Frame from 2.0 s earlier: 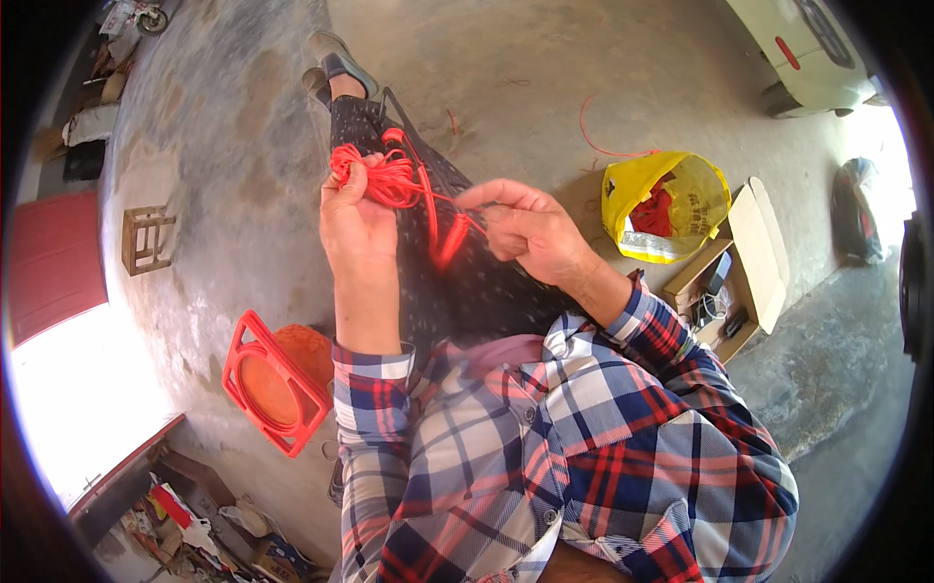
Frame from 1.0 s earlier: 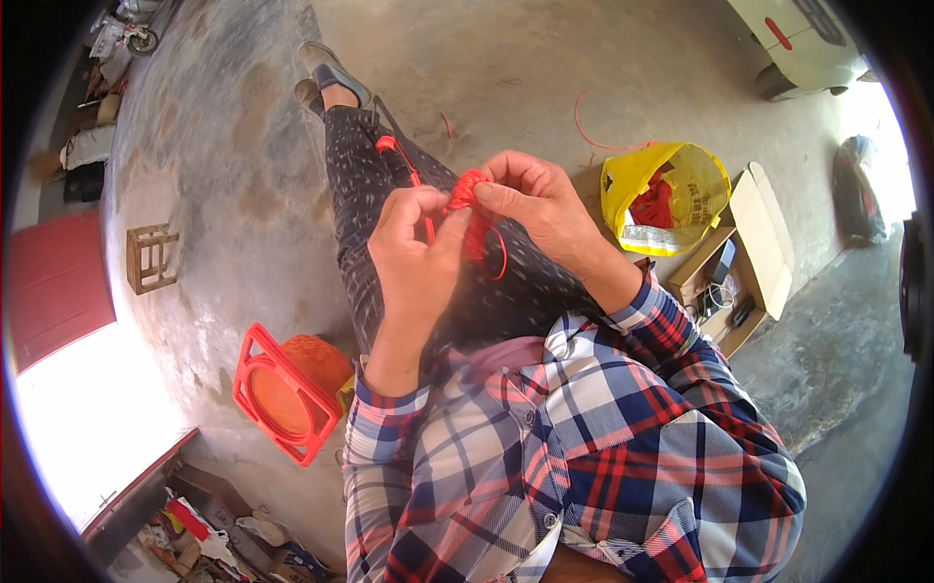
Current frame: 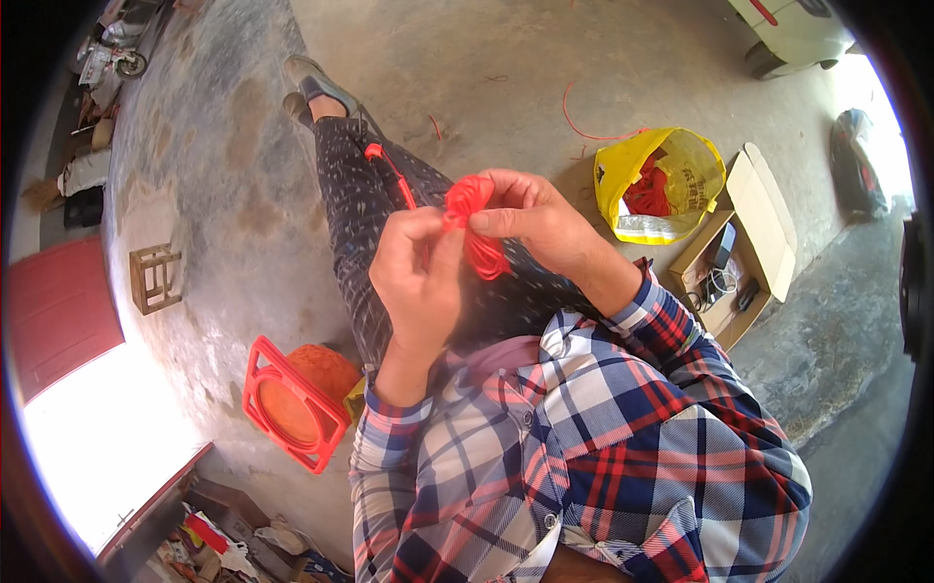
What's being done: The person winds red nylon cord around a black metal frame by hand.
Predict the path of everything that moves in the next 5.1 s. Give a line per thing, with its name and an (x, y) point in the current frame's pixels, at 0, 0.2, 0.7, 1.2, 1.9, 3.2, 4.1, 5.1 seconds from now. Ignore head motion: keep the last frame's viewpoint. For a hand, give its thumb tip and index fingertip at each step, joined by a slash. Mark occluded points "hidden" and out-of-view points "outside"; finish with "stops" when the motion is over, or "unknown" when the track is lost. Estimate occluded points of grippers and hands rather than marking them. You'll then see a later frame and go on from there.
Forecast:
bundle of red nylon cord: (473, 223) (474, 215) (472, 210) (471, 216) (475, 238) (701, 110) (489, 230) (444, 215)
left hand: (452, 229)/(442, 223) (454, 224)/(441, 202) (465, 227)/(456, 217) (478, 231)/(461, 217) (458, 233)/(462, 241) (392, 229)/(400, 216) (471, 232)/(457, 199) (433, 222)/(426, 208)
right hand: (478, 213)/(463, 202) (484, 198)/(467, 186) (479, 221)/(471, 194) (497, 199)/(490, 204) (514, 225)/(504, 218) (747, 110)/(733, 83) (489, 185)/(467, 210) (460, 220)/(450, 202)

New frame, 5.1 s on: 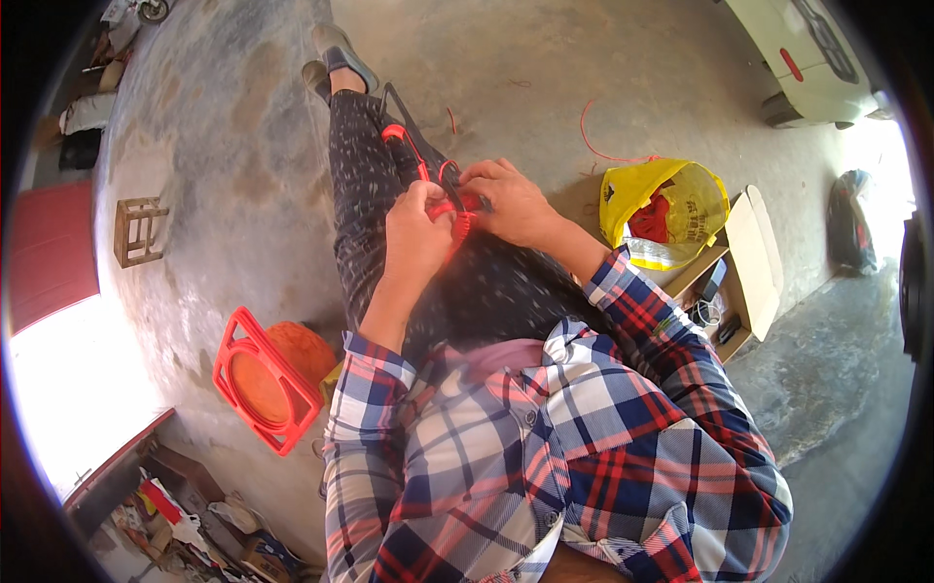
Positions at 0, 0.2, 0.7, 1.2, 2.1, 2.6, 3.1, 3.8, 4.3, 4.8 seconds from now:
bundle of red nylon cord: (457, 208) (494, 154) (580, 395) (499, 204) (664, 212) (431, 187) (470, 203) (505, 189) (654, 299) (490, 229)
black metal frame partly wrapped in red cord: (426, 171) (432, 176) (447, 181) (437, 176) (440, 177) (430, 178) (437, 174) (448, 187) (450, 187) (438, 186)
left hand: (445, 213)/(440, 198) (459, 218)/(452, 211) (483, 224)/(475, 219) (439, 196)/(446, 202) (420, 180)/(446, 207) (429, 199)/(428, 186) (467, 224)/(452, 204) (488, 243)/(465, 224) (490, 238)/(466, 217) (437, 216)/(440, 213)
right hand: (472, 216)/(464, 196) (525, 166)/(518, 155) (642, 388)/(617, 334) (512, 200)/(497, 190) (680, 174)/(654, 185) (517, 181)/(500, 196) (480, 209)/(472, 191) (527, 175)/(512, 163) (669, 317)/(623, 287) (512, 222)/(493, 207)

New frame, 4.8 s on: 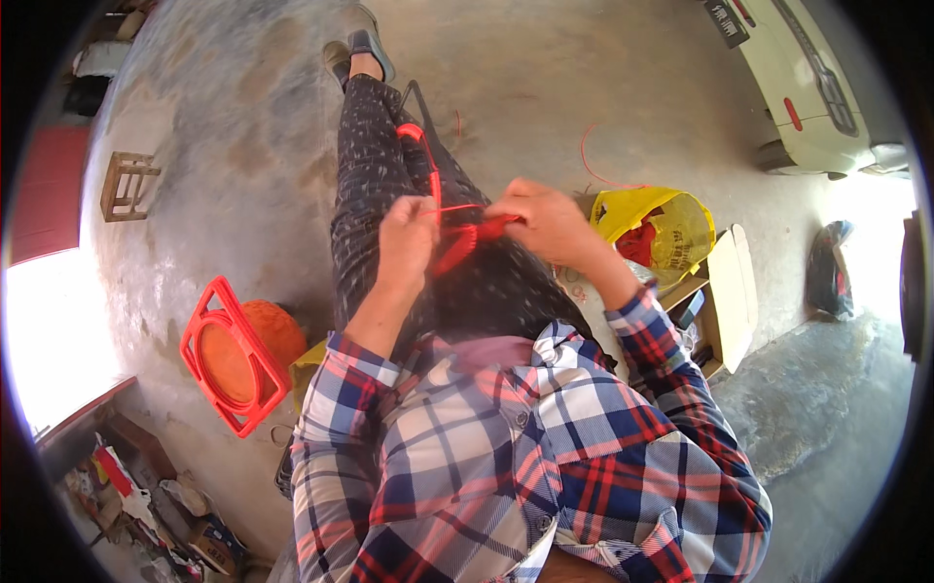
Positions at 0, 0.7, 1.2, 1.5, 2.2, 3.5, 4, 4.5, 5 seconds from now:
bundle of red nylon cord: (489, 227) (634, 128) (563, 234) (420, 184) (580, 230) (490, 173) (791, 261) (458, 215) (490, 189)
left hand: (437, 208)/(440, 206) (438, 185)/(451, 211) (498, 229)/(490, 217) (406, 203)/(415, 191) (480, 239)/(461, 223) (443, 182)/(446, 200) (433, 182)/(446, 210) (463, 216)/(461, 192) (442, 205)/(438, 183)
right hand: (511, 223)/(495, 206) (639, 130)/(612, 129) (586, 215)/(565, 228) (505, 189)/(497, 184) (610, 188)/(583, 165) (488, 190)/(484, 168) (799, 227)/(788, 227) (503, 207)/(487, 242) (490, 208)/(491, 195)

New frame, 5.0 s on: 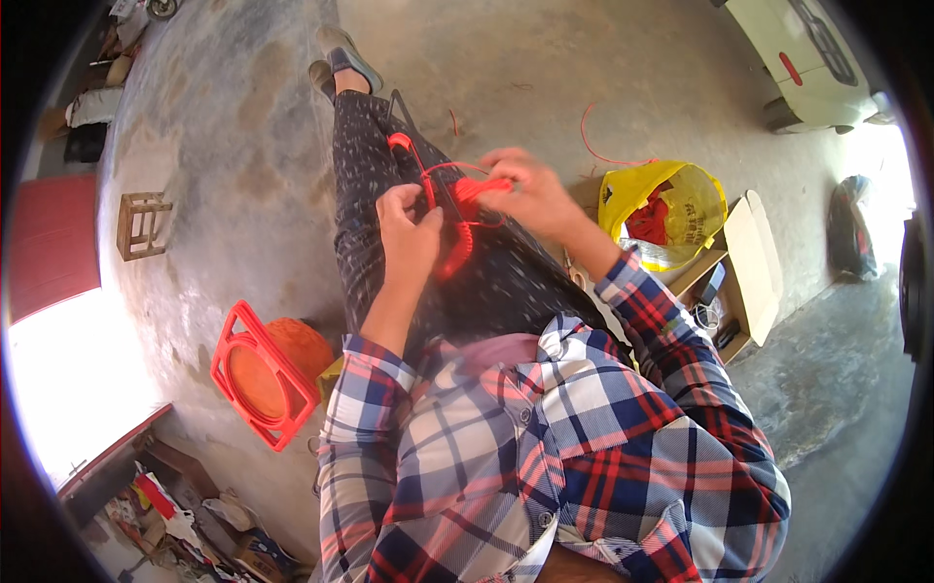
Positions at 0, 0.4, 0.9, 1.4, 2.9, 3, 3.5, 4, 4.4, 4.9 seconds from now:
bundle of red nylon cord: (482, 188) (689, 267) (798, 367) (449, 226) (472, 220) (476, 213) (631, 252) (715, 277) (443, 231) (649, 129)
left hand: (437, 210)/(431, 189) (464, 239)/(455, 205) (466, 228)/(451, 193) (433, 214)/(437, 229) (445, 235)/(449, 228) (456, 235)/(455, 224) (461, 227)/(451, 197) (457, 227)/(458, 213) (430, 215)/(441, 226) (451, 211)/(458, 219)
right hand: (484, 207)/(484, 194) (718, 222)/(675, 229) (804, 341)/(787, 292) (475, 228)/(466, 207) (477, 232)/(474, 218) (480, 229)/(479, 214) (643, 257)/(613, 239) (694, 311)/(684, 272) (472, 233)/(464, 206) (666, 134)/(632, 153)

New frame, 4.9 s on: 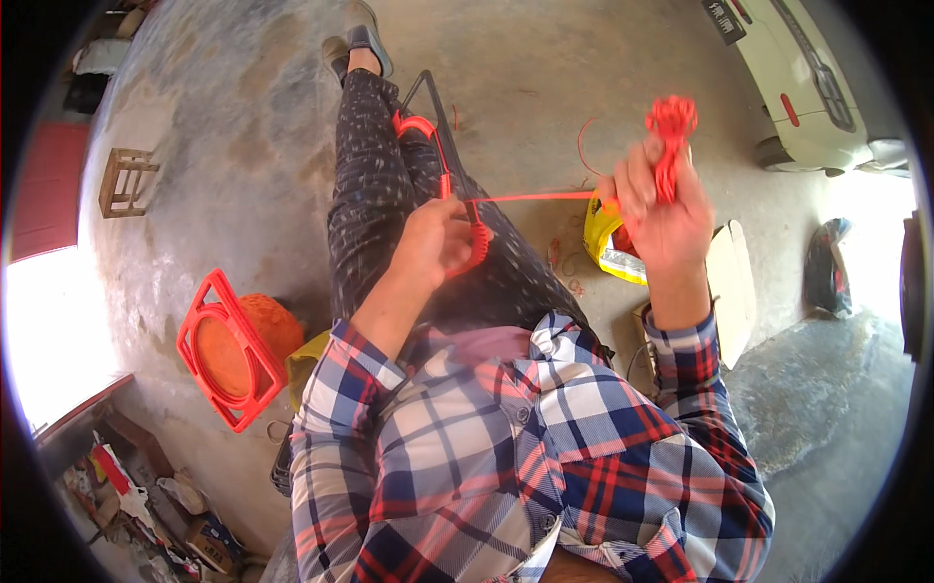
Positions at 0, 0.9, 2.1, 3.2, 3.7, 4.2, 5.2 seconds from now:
bundle of red nylon cord: (670, 143) (453, 204) (834, 288) (432, 212) (614, 123) (747, 199) (536, 188)
black metal frame partly wrapped in red cord: (452, 175) (446, 149) (446, 149) (446, 149) (448, 169) (453, 174) (453, 166)
left hand: (455, 199)/(460, 208) (456, 209)/(455, 180) (466, 215)/(463, 169) (405, 190)/(414, 200) (448, 189)/(446, 183) (464, 210)/(447, 181) (513, 202)/(508, 194)
right hand: (684, 150)/(651, 162) (521, 215)/(494, 251) (853, 302)/(822, 249) (468, 221)/(465, 199) (623, 130)/(599, 122) (751, 200)/(740, 201) (532, 209)/(531, 193)

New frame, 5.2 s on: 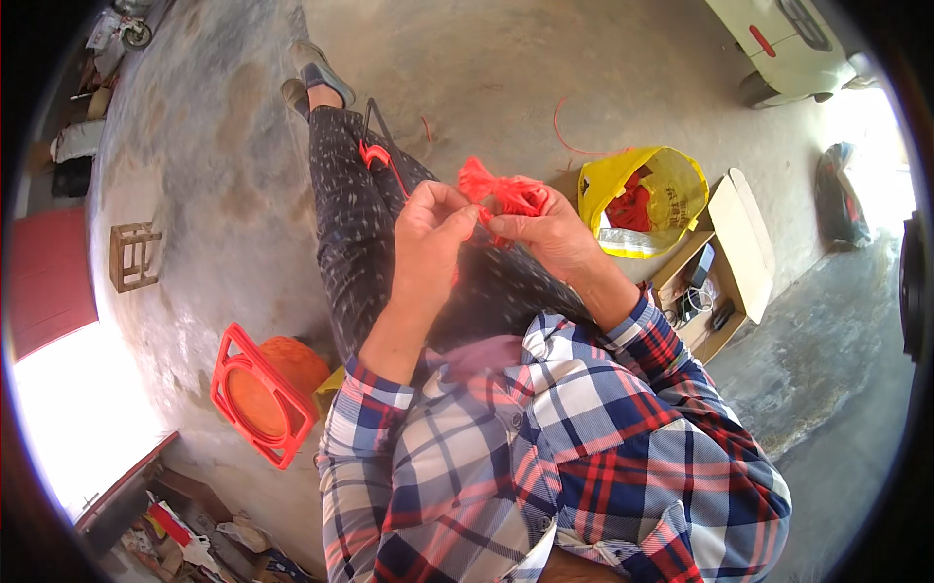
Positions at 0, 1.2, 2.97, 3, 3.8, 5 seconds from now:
bundle of red nylon cord: (498, 194) (583, 149) (428, 242) (433, 238) (745, 154) (476, 208)
black metal frame partly wrapped in red cord: (398, 176) (398, 176) (398, 176) (398, 176) (401, 183) (426, 180)
left hand: (478, 213)/(471, 206) (488, 230)/(483, 245) (403, 248)/(410, 229) (410, 247)/(414, 229) (442, 214)/(429, 192) (450, 203)/(455, 189)
right hand: (497, 216)/(495, 199) (583, 161)/(570, 143) (462, 208)/(450, 204) (460, 217)/(449, 209) (749, 144)/(741, 134) (458, 226)/(465, 231)

